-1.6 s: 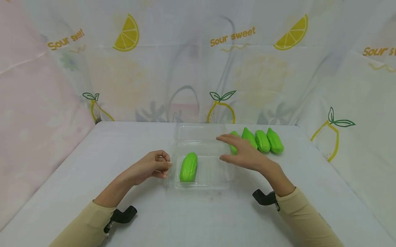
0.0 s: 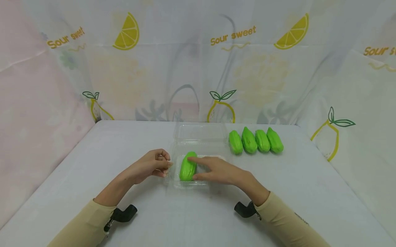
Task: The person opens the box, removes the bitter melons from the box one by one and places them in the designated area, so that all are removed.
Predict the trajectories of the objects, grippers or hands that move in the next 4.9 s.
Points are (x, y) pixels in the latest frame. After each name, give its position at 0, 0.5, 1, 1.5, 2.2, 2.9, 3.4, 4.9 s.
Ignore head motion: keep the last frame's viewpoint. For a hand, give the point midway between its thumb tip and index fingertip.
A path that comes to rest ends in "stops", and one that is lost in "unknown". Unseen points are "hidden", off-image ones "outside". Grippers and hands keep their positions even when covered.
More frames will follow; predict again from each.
green bitter melon: (188, 167) (188, 167) (192, 166) (196, 166) (202, 161) (218, 142) (232, 136) (267, 122)
right hand: (186, 169) (186, 169) (188, 168) (191, 168) (198, 163) (214, 145) (228, 135) (265, 122)

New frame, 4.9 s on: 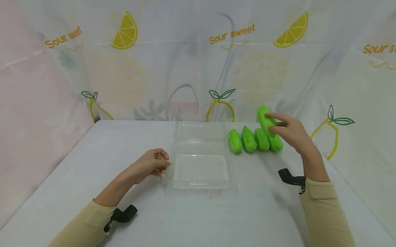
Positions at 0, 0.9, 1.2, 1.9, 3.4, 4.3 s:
green bitter melon: (267, 121) (277, 125) (280, 126) (284, 127) (287, 135) (285, 139)
right hand: (264, 121) (275, 122) (277, 124) (282, 125) (285, 134) (285, 136)

